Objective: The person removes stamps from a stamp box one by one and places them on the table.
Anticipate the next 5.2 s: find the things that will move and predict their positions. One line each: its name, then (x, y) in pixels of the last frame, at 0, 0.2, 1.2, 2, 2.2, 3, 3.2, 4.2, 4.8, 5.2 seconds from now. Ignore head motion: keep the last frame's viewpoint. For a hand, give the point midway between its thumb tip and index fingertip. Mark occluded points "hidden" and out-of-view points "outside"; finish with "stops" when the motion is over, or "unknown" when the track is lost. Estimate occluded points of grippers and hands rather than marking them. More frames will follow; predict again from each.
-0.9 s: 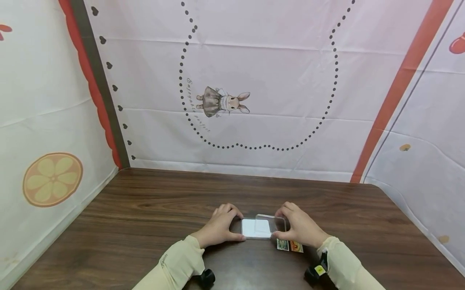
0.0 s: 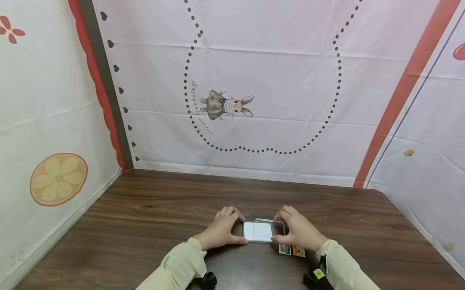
clear plastic box lid: (269, 230) (268, 230) (262, 231) stops
right hand: (270, 232) (269, 232) (264, 232) (260, 232) stops

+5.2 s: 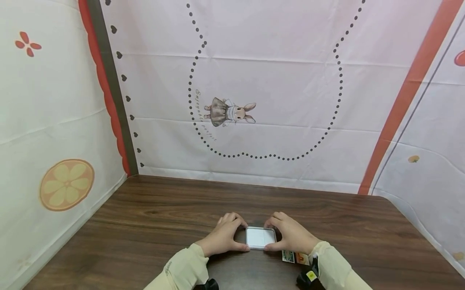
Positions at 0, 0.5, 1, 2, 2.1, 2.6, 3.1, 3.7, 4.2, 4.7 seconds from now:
right hand: (261, 240) (261, 240) (262, 237) (268, 230) (269, 229) (277, 222) (287, 217) (297, 218) (301, 220) (302, 222)

